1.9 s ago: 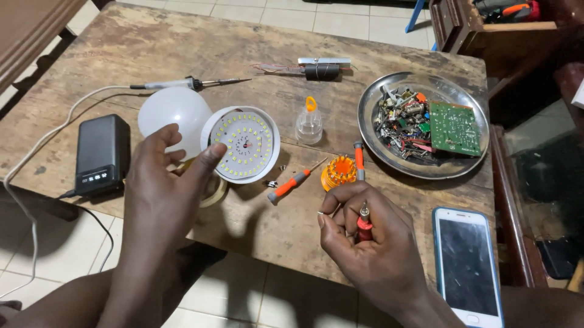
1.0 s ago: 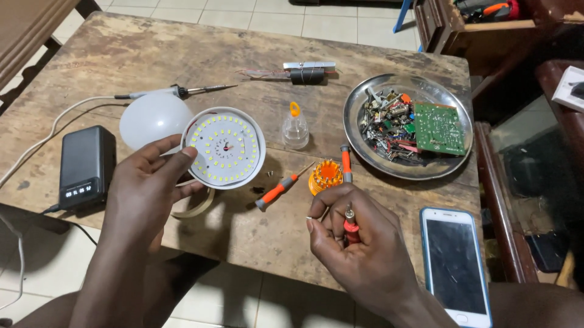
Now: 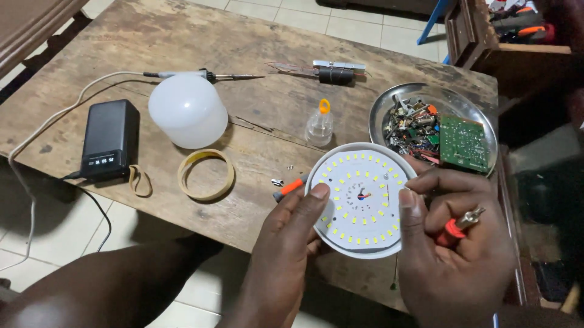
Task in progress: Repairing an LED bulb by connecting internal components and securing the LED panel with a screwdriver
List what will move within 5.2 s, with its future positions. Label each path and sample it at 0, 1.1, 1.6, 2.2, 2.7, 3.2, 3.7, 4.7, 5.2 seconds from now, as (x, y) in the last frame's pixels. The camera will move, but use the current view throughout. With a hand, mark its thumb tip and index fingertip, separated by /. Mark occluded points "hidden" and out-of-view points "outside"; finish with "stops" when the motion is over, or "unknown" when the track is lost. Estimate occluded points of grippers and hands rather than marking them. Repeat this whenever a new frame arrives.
white LED bulb housing with LED panel: (362, 200) (340, 203) (343, 205) (352, 219) (354, 211) (351, 211) (350, 209) (347, 209) (344, 208)
red-handled screwdriver: (455, 229) (431, 235) (432, 228) (397, 234) (398, 237) (405, 234) (418, 228) (404, 227) (402, 232)
small silver screw: (405, 188) (381, 195) (381, 193) (358, 208) (361, 211) (358, 208) (360, 212) (352, 210) (348, 209)
left hand: (324, 192)/(338, 184) (331, 201)/(321, 172) (333, 202)/(316, 171) (361, 230)/(335, 181) (359, 233)/(335, 181) (355, 235)/(333, 182) (354, 238)/(333, 182) (352, 233)/(329, 182) (352, 230)/(327, 180)
right hand: (411, 191)/(428, 228) (385, 197)/(401, 235) (387, 195)/(406, 230) (366, 212)/(389, 241) (374, 217)/(390, 242) (369, 210)/(389, 239) (369, 215)/(402, 238) (359, 204)/(390, 239) (357, 209)/(389, 243)

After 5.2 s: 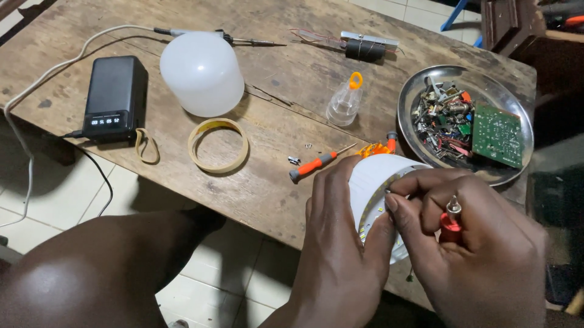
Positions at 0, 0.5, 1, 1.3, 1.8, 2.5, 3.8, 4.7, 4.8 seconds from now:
white LED bulb housing with LED panel: (379, 190) (376, 189) (377, 189) (377, 190) (379, 203) (376, 195) (376, 190) (364, 183) (360, 180)
red-handled screwdriver: (451, 221) (432, 225) (437, 223) (429, 219) (447, 214) (497, 190) (486, 201) (485, 205) (458, 192)
small silver screw: (387, 191) hidden hidden hidden (381, 191) (355, 170) (360, 166) (349, 163) (345, 160)
left hand: (386, 215)/(360, 158) (384, 213)/(360, 160) (384, 218)/(363, 162) (385, 221)/(361, 163) (387, 213)/(354, 164) (372, 194)/(351, 156) (373, 190)/(349, 146) (367, 184)/(336, 130) (364, 182)/(331, 131)
right hand: (397, 192)/(434, 233) (394, 189)/(418, 239) (392, 189)/(423, 234) (391, 186)/(412, 228) (400, 195)/(436, 231) (465, 194)/(500, 165) (434, 176)/(467, 177) (449, 179)/(455, 183) (434, 197)/(464, 157)

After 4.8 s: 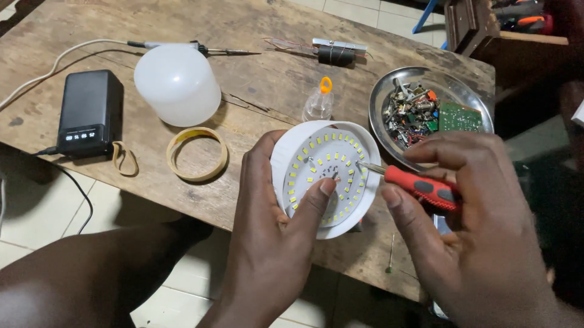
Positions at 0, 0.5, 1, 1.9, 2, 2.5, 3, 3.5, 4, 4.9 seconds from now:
white LED bulb housing with LED panel: (326, 179) (327, 181) (338, 178) (339, 185) (341, 186) (342, 190) (340, 188) (343, 189) (345, 195) (340, 189)
red-handled screwdriver: (412, 184) (412, 182) (435, 198) (441, 195) (435, 209) (410, 201) (406, 198) (406, 194) (398, 192) (384, 188)
small silver screw: (311, 160) (311, 164) (316, 164) (322, 166) (324, 165) (335, 175) stops
left hand: (328, 180)/(297, 134) (329, 184)/(302, 137) (340, 188)/(314, 134) (340, 188)/(308, 139) (341, 186)/(314, 138) (343, 197)/(318, 144) (343, 198)/(315, 144) (341, 202)/(321, 144) (344, 203)/(327, 148) (336, 202)/(324, 145)
right hand: (392, 190)/(416, 152) (390, 193)/(408, 161) (401, 183)/(411, 182) (399, 187)/(433, 165) (386, 198)/(423, 186) (379, 193)/(410, 177) (376, 194)/(403, 170) (385, 190)/(416, 170) (384, 192)/(391, 183) (369, 194)/(374, 179)

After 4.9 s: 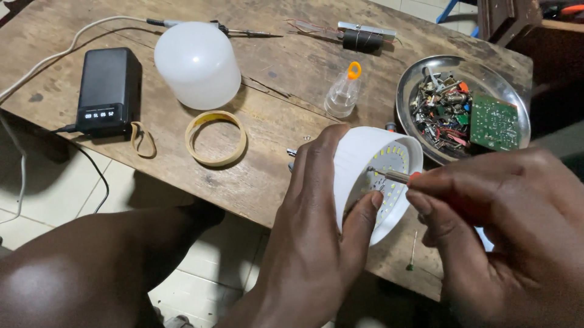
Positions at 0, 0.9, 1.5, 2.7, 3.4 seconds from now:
white LED bulb housing with LED panel: (376, 180) (373, 170) (368, 167) (361, 155) (327, 159)
red-handled screwdriver: (422, 182) (437, 200) (436, 197) (400, 192) (518, 174)
left hand: (372, 194)/(360, 132) (369, 191)/(346, 118) (364, 185)/(344, 115) (350, 181)/(342, 103) (328, 163)/(301, 106)
right hand: (405, 188)/(409, 172) (413, 206)/(437, 182) (409, 203)/(441, 175) (385, 194)/(389, 186) (502, 170)/(492, 151)

